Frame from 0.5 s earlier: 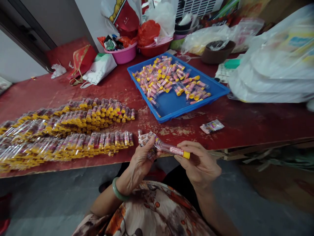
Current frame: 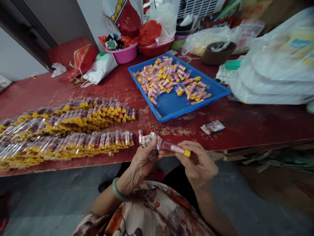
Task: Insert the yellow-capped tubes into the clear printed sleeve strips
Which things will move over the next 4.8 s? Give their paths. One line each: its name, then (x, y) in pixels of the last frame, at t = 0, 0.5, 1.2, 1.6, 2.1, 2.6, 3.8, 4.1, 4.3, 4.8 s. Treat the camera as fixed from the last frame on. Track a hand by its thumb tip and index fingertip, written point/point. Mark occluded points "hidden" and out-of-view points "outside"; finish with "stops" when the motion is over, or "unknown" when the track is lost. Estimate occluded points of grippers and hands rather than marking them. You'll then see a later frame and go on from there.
bunch of clear printed sleeves: (150, 141) (149, 141) (147, 141) (152, 145) (153, 143) (153, 144) (153, 146) stops
pink tube with yellow cap: (176, 149) (181, 152) (172, 152) (171, 166) (184, 156) (185, 159) (166, 152) stops
left hand: (158, 139)/(157, 142) (154, 138)/(154, 143) (154, 138)/(154, 143) (161, 144)/(160, 146) (157, 140)/(156, 144) (161, 140)/(158, 145) (166, 150)/(165, 155) (169, 153)/(167, 157) (170, 153)/(168, 157) (167, 151)/(166, 157)
right hand: (177, 154)/(182, 148) (182, 156)/(188, 150) (176, 157)/(179, 153) (166, 149)/(165, 151) (186, 153)/(185, 151) (184, 163)/(188, 157) (169, 163)/(175, 153) (167, 163)/(175, 154) (167, 162)/(175, 154) (171, 160)/(171, 152)

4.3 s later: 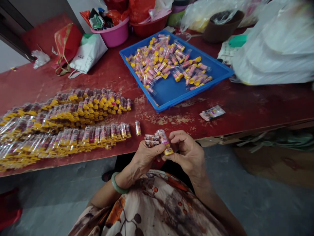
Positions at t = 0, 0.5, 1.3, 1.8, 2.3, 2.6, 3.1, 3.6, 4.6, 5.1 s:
bunch of clear printed sleeves: (152, 140) (150, 140) (147, 141) (148, 140) (149, 138) (148, 137) (150, 140) (150, 142) (122, 148) (120, 146)
pink tube with yellow cap: (165, 143) (163, 142) (160, 139) (169, 150) (170, 138) (165, 140) (165, 144) (163, 140) (134, 108) (134, 106)
left hand: (167, 144)/(165, 148) (164, 143)/(164, 148) (164, 143)/(162, 145) (160, 141)/(162, 148) (164, 143)/(160, 143) (163, 138)/(159, 141) (169, 147)/(161, 149) (168, 148)/(162, 150) (124, 141)/(134, 142) (124, 140)/(130, 141)
right hand: (165, 154)/(172, 145) (169, 151)/(168, 143) (168, 152)/(172, 139) (177, 148)/(173, 138) (179, 143)/(181, 136) (175, 151)/(174, 144) (175, 155)/(175, 151) (174, 154)/(171, 151) (131, 107)/(135, 104) (139, 96)/(140, 95)

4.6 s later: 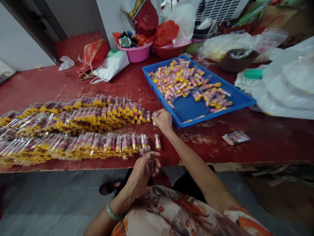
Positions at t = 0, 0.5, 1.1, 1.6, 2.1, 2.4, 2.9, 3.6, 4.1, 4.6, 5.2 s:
bunch of clear printed sleeves: (148, 159) (145, 157) (139, 153) (149, 157) (154, 168) (151, 167) (153, 158) (155, 154) (163, 159) (164, 162) (163, 162)
pink tube with yellow cap: hidden hidden (190, 112) (169, 160) (187, 169) (191, 171) (184, 170) (171, 164) (171, 160) (173, 161) (173, 162)
left hand: (152, 152)/(159, 154) (150, 152)/(154, 153) (151, 154)/(151, 153) (162, 161)/(160, 161) (165, 169)/(162, 161) (162, 167)/(160, 163) (167, 157)/(164, 159) (170, 159)/(169, 160) (176, 168)/(179, 165) (180, 173)/(178, 170) (180, 177)/(178, 171)
right hand: (153, 118)/(156, 115) (163, 108)/(163, 107) (182, 109)/(178, 109) (161, 167)/(159, 164) (191, 173)/(181, 163) (198, 186)/(198, 177) (181, 177)/(191, 174) (176, 176)/(180, 169) (178, 175)/(183, 164) (187, 177)/(186, 170) (187, 180)/(183, 173)

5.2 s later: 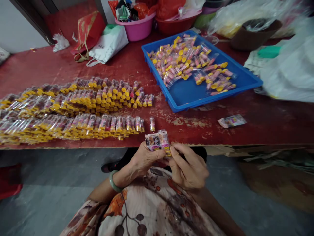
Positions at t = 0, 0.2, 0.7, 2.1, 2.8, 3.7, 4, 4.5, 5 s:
bunch of clear printed sleeves: (153, 141) (152, 142) (146, 140) (136, 133) (161, 137) (161, 134) (159, 135) (159, 133) (160, 129)
pink tube with yellow cap: (165, 144) (164, 142) (159, 138) (136, 84) stops
pink tube with yellow cap: hidden hidden hidden hidden (183, 148) (194, 152) (187, 151) (186, 151) (189, 146)
left hand: (166, 152)/(166, 149) (166, 153)/(166, 150) (161, 152)/(158, 152) (147, 134)/(148, 136) (174, 143)/(172, 142) (171, 136)/(166, 135) (172, 136)/(164, 135) (173, 134)/(166, 134) (172, 130)/(166, 132)
right hand: (173, 156)/(169, 148) (171, 156)/(166, 149) (156, 144)/(158, 131) (191, 78)/(196, 77) (174, 138)/(175, 143) (194, 158)/(196, 151) (187, 158)/(194, 151) (189, 158)/(187, 155) (193, 152)/(195, 144)

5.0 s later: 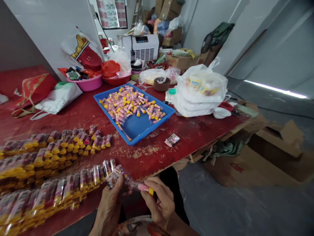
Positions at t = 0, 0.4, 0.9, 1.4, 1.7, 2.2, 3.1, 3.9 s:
bunch of clear printed sleeves: (116, 177) (107, 176) (112, 179) (113, 177) (114, 174) (111, 175) (122, 181) (120, 182)
pink tube with yellow cap: (142, 187) (132, 188) (133, 188) (132, 183) (129, 185) (122, 180) (128, 179) (126, 181)
left hand: (127, 175)/(125, 176) (117, 173)/(118, 173) (118, 174)/(121, 177) (121, 174)/(123, 176) (122, 175)/(124, 176) (124, 178)/(125, 180) (134, 190)/(135, 197) (128, 186)/(132, 201)
right hand: (147, 192)/(145, 183) (140, 194)/(138, 184) (138, 192)/(137, 183) (136, 191)/(135, 181) (133, 192)/(132, 184) (130, 198)/(125, 181) (141, 192)/(134, 182) (137, 193)/(133, 182)

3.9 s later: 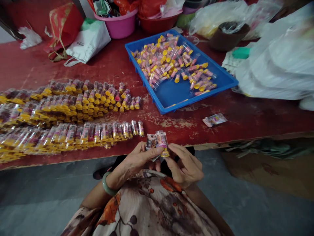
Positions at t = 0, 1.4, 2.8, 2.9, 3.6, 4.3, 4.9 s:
bunch of clear printed sleeves: (153, 142) (152, 143) (123, 151) (122, 151) (120, 144) (124, 144) (128, 139)
pink tube with yellow cap: (163, 144) (162, 143) (119, 85) (118, 86) (122, 89) stops
pink tube with yellow cap: hidden hidden hidden hidden hidden (164, 86) (161, 150)
left hand: (163, 148)/(163, 160) (166, 149)/(159, 163) (126, 150)/(135, 156) (124, 150)/(134, 156) (125, 140)/(132, 144) (133, 142)/(134, 142) (138, 140)/(135, 136)
right hand: (169, 155)/(171, 146) (168, 156)/(165, 153) (116, 79)/(120, 78) (114, 78)/(118, 77) (161, 80)/(158, 79) (162, 83)/(168, 86) (164, 152)/(159, 136)

